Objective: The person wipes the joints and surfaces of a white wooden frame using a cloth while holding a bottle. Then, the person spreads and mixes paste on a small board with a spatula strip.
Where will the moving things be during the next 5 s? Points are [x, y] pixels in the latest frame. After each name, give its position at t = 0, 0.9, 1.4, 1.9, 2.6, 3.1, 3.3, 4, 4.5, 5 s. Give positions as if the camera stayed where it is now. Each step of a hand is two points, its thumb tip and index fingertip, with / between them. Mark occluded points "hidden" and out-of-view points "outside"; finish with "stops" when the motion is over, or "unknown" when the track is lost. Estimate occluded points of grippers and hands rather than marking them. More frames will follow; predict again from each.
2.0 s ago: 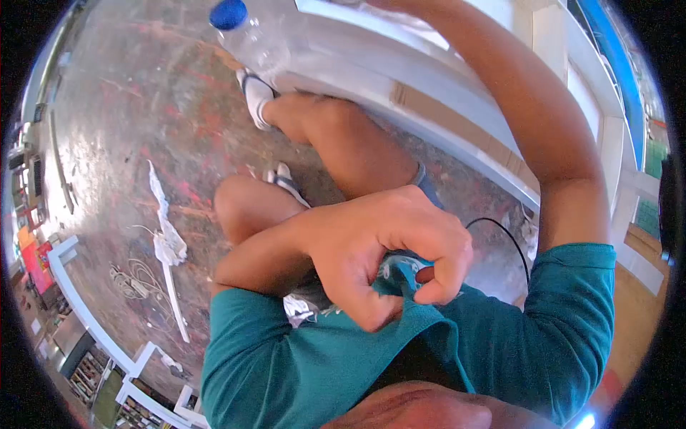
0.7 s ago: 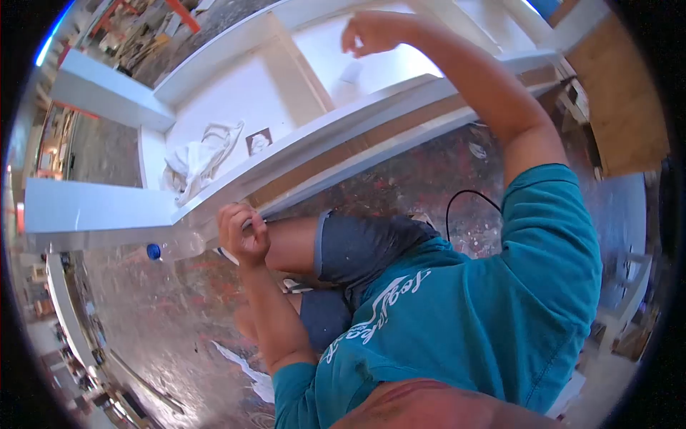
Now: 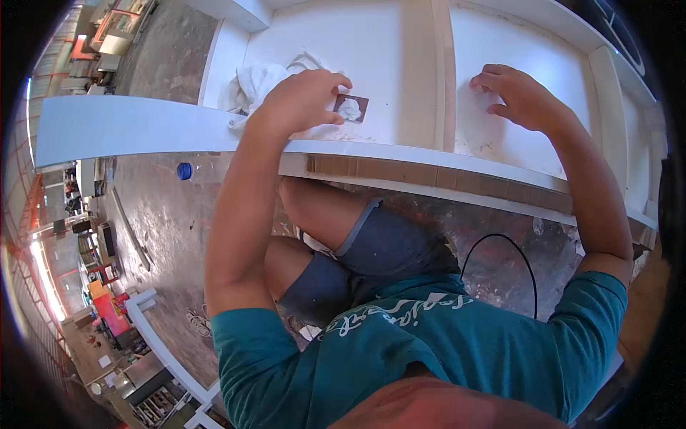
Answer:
small brown board with white paste: [350, 108] [158, 263] [166, 292] [171, 272] [197, 232] stops
white spatula strip: hidden hidden [181, 303] [191, 259] [178, 237] [186, 237] [181, 239] [180, 239] stops
left hand: [337, 116]/[344, 91] [175, 265]/[157, 241] [176, 289]/[164, 272] [179, 267]/[165, 253] [202, 236]/[191, 217] stops
right hand: [495, 110]/[478, 86] outside [190, 288]/[183, 284] [201, 243]/[197, 243] [191, 224]/[181, 225] [196, 227]/[191, 226] [192, 230]/[186, 228] [192, 232]/[186, 230] [188, 231]/[182, 231] [187, 229]/[181, 228]

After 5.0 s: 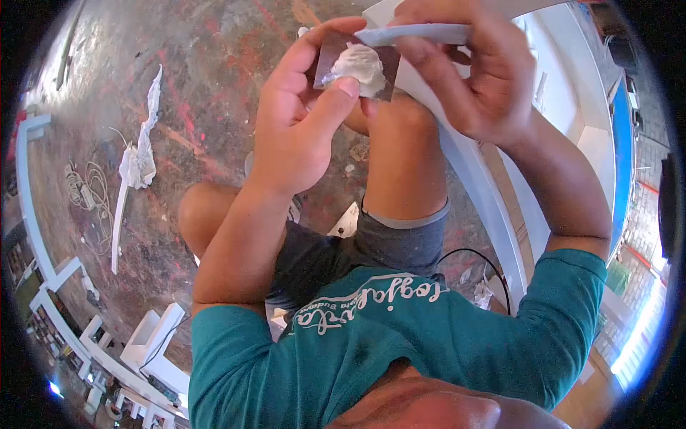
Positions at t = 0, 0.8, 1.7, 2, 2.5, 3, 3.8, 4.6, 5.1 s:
small brown board with white paste: [357, 66] [345, 59] [357, 55] [355, 52] [361, 55] [369, 61] [377, 65] [366, 57] [364, 57]
white spatula strip: [413, 33] [408, 35] [397, 44] [401, 36] [403, 32] [399, 43] [407, 41] [410, 34] [404, 32]
left hand: [353, 80]/[357, 24] [329, 71]/[332, 18] [358, 70]/[355, 20] [352, 69]/[349, 16] [363, 71]/[355, 20] [379, 80]/[367, 25] [387, 87]/[373, 28] [372, 75]/[357, 20] [372, 76]/[358, 19]

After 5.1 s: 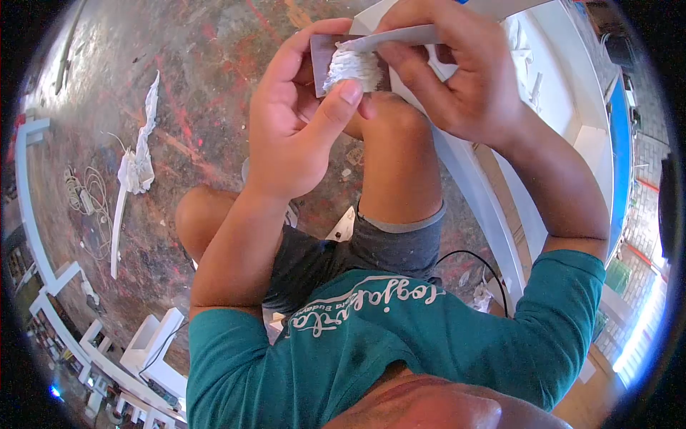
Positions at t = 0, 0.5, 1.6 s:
small brown board with white paste: [350, 64] [340, 56] [232, 26]
white spatula strip: [390, 38] [459, 19] [295, 106]
left hand: [358, 83]/[345, 26] [347, 74]/[327, 21] [253, 35]/[201, 13]
right hand: [392, 49]/[389, 36] [427, 29]/[437, 9] [431, 2]/outside

